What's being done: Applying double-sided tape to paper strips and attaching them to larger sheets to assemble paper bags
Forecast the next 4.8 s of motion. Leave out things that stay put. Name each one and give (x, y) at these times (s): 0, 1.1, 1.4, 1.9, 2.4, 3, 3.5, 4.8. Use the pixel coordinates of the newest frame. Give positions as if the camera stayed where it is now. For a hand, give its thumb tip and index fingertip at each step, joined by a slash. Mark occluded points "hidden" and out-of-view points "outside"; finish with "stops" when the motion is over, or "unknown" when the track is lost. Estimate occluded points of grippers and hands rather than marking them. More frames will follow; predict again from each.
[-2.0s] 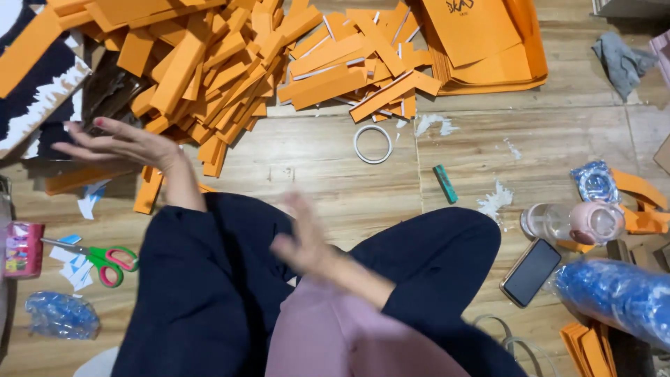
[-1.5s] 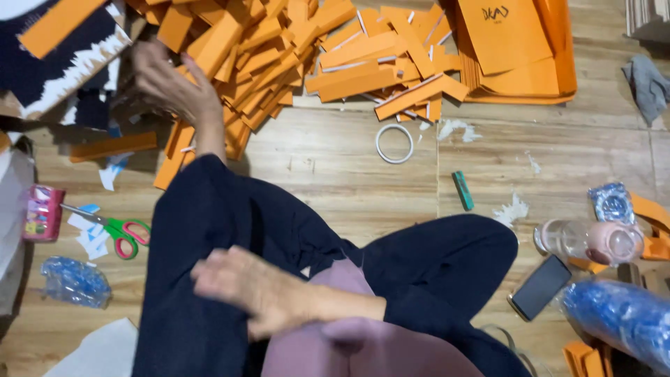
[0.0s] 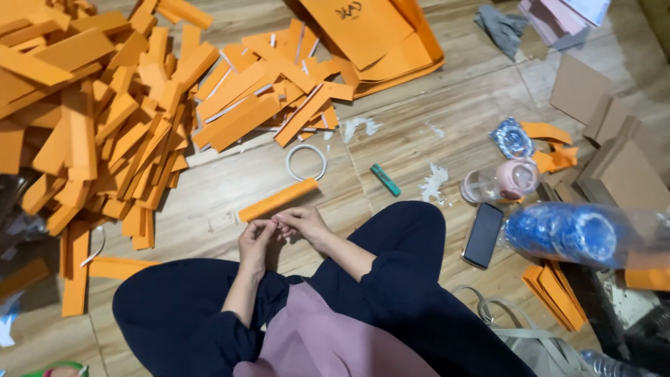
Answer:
folded orange paper strip: (278, 199) (278, 200) (293, 211) (279, 219) (286, 208) (268, 229) (272, 222) (282, 213)
left hand: (273, 223)/(272, 224) (262, 214)/(264, 207) (269, 221)/(270, 207) (287, 225)/(276, 221) (262, 222)/(278, 242) (279, 220)/(287, 237) (278, 221)/(286, 241) (276, 228)/(274, 220)
right hand: (279, 216)/(278, 219) (287, 209)/(293, 178) (291, 214)/(279, 210) (277, 223)/(266, 212) (284, 219)/(287, 197) (281, 224)/(282, 223) stops

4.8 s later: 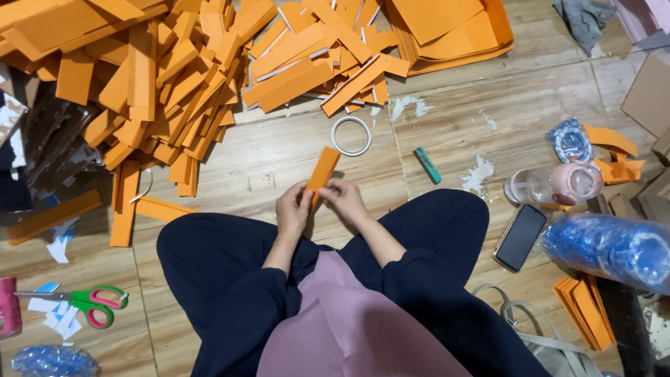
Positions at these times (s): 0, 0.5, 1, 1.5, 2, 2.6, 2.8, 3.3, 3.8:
folded orange paper strip: (319, 178) (326, 173) (317, 175) (324, 171) (319, 175) (323, 174) (319, 178) (329, 167) (306, 174)
folded orange paper strip: hidden hidden hidden hidden hidden hidden (287, 164) (245, 144) (245, 144)
left hand: (313, 192)/(312, 183) (317, 186)/(316, 176) (272, 171)/(261, 160) (320, 186)/(316, 178) (261, 166)/(244, 155) (315, 182)/(311, 182) (282, 171)/(280, 170) (326, 182)/(317, 180) (302, 181)/(302, 186)
right hand: (317, 190)/(321, 191) (320, 184)/(321, 188) (322, 179)/(322, 181) (326, 178)/(326, 179) (324, 176)/(323, 178) (323, 179)/(324, 180) (323, 180)/(324, 182) (330, 172)/(332, 176) (339, 165)/(341, 169)

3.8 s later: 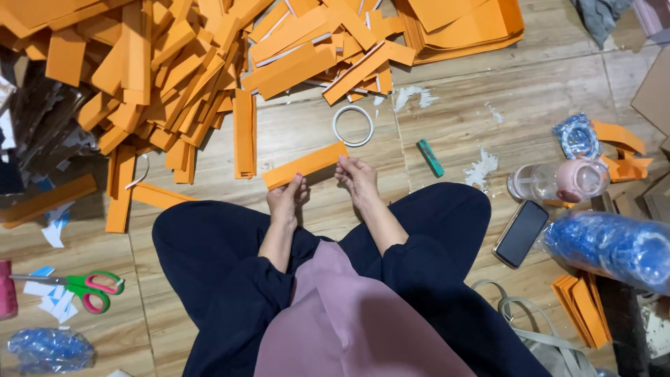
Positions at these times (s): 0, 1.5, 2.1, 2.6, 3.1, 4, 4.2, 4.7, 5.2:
white double-sided tape roll: (353, 126) (353, 126) (353, 126) (353, 126) (353, 126) (353, 126) (353, 126) (353, 126) (370, 134)
left hand: (302, 173)/(301, 178) (311, 182)/(308, 171) (324, 174)/(316, 176) (322, 175)/(317, 176) (322, 174)/(315, 170) (331, 207)/(296, 181) (320, 212)/(281, 186) (312, 202)/(279, 182) (302, 193)/(292, 171)
right hand: (340, 157)/(342, 161) (357, 162)/(358, 157) (331, 171)/(336, 171) (338, 170)/(341, 166) (351, 184)/(335, 167) (343, 190)/(339, 170) (343, 190)/(341, 170) (363, 155)/(365, 152) (392, 130)/(395, 123)

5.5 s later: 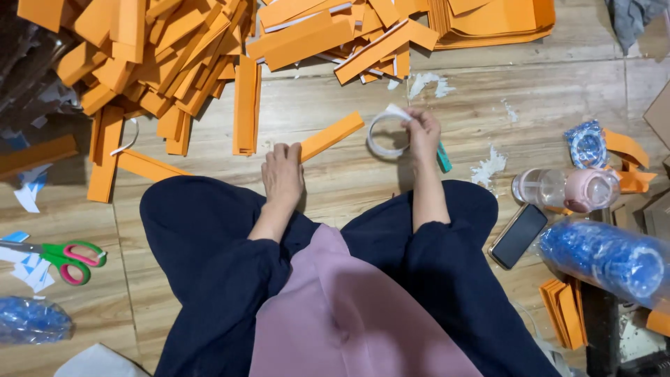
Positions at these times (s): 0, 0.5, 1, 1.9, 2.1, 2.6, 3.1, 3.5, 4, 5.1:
white double-sided tape roll: (389, 134) (328, 189) (321, 179) (321, 177) (321, 177) (325, 174) (381, 140) (391, 143) stops
left hand: (299, 167)/(299, 147) (297, 158)/(298, 152) (297, 156)/(298, 151) (297, 158)/(298, 152) (297, 156)/(297, 151) (299, 163)/(299, 151) (294, 164)/(297, 144) (294, 163)/(296, 144) (289, 152)/(297, 142) (288, 153)/(297, 142)
right hand: (404, 120)/(405, 111) (308, 175)/(309, 168) (308, 160)/(309, 158) (307, 159)/(309, 156) (308, 158)/(309, 155) (307, 157)/(309, 154) (360, 134)/(365, 131) (369, 132)/(373, 130) (371, 128)/(372, 127) (371, 127)/(374, 126)

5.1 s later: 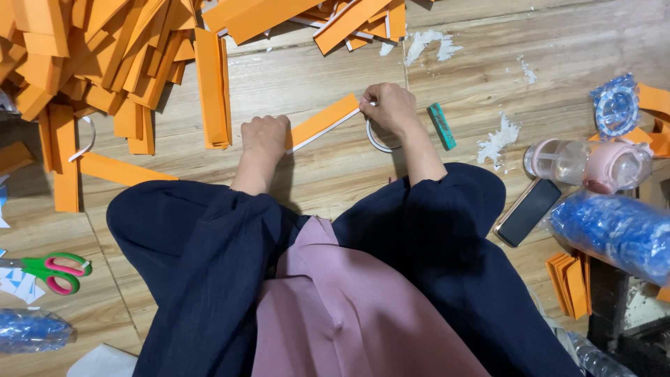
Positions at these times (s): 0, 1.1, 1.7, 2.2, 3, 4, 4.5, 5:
white double-sided tape roll: (385, 131) (367, 159) (381, 144) (390, 141) (362, 161) (366, 138) stops
folded orange paper strip: (322, 123) (301, 121) (297, 134) (299, 136) (234, 82) (286, 142) (316, 134) (302, 130)
left hand: (272, 140)/(282, 127) (298, 170)/(249, 145) (357, 178)/(340, 132) (359, 177)/(339, 131) (326, 69)/(314, 74) (275, 201)/(280, 193) (300, 169)/(299, 159) (266, 160)/(269, 162)
right hand: (363, 107)/(366, 105) (351, 131)/(355, 131) (343, 129)/(347, 131) (354, 125)/(353, 121) (330, 124)/(337, 109) (327, 155)/(329, 109) (335, 159)/(336, 171) (345, 148)/(346, 152)

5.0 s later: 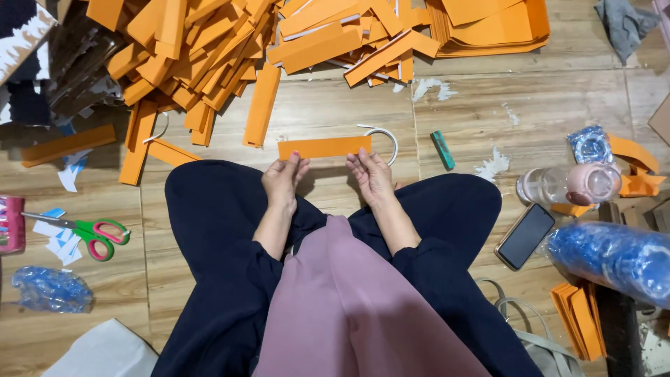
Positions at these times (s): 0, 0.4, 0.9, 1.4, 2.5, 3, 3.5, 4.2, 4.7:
clear water bottle with pink lid: (569, 184) (569, 184) (569, 184) (569, 184) (569, 184) (569, 184) (571, 187) (592, 165) (403, 196)
folded orange paper strip: (325, 148) (328, 147) (327, 146) (320, 140) outside stops
left hand: (296, 153)/(297, 158) (291, 154)/(290, 155) (288, 153)/(285, 157) (279, 152)/(278, 156) unknown
right hand: (362, 151)/(362, 155) (368, 150)/(368, 153) (370, 150)/(372, 153) (370, 148)/(365, 151) (301, 192)/(302, 189) (324, 160)/(317, 152) (594, 170)/(646, 223) (609, 159)/outside (404, 237)/(489, 142)

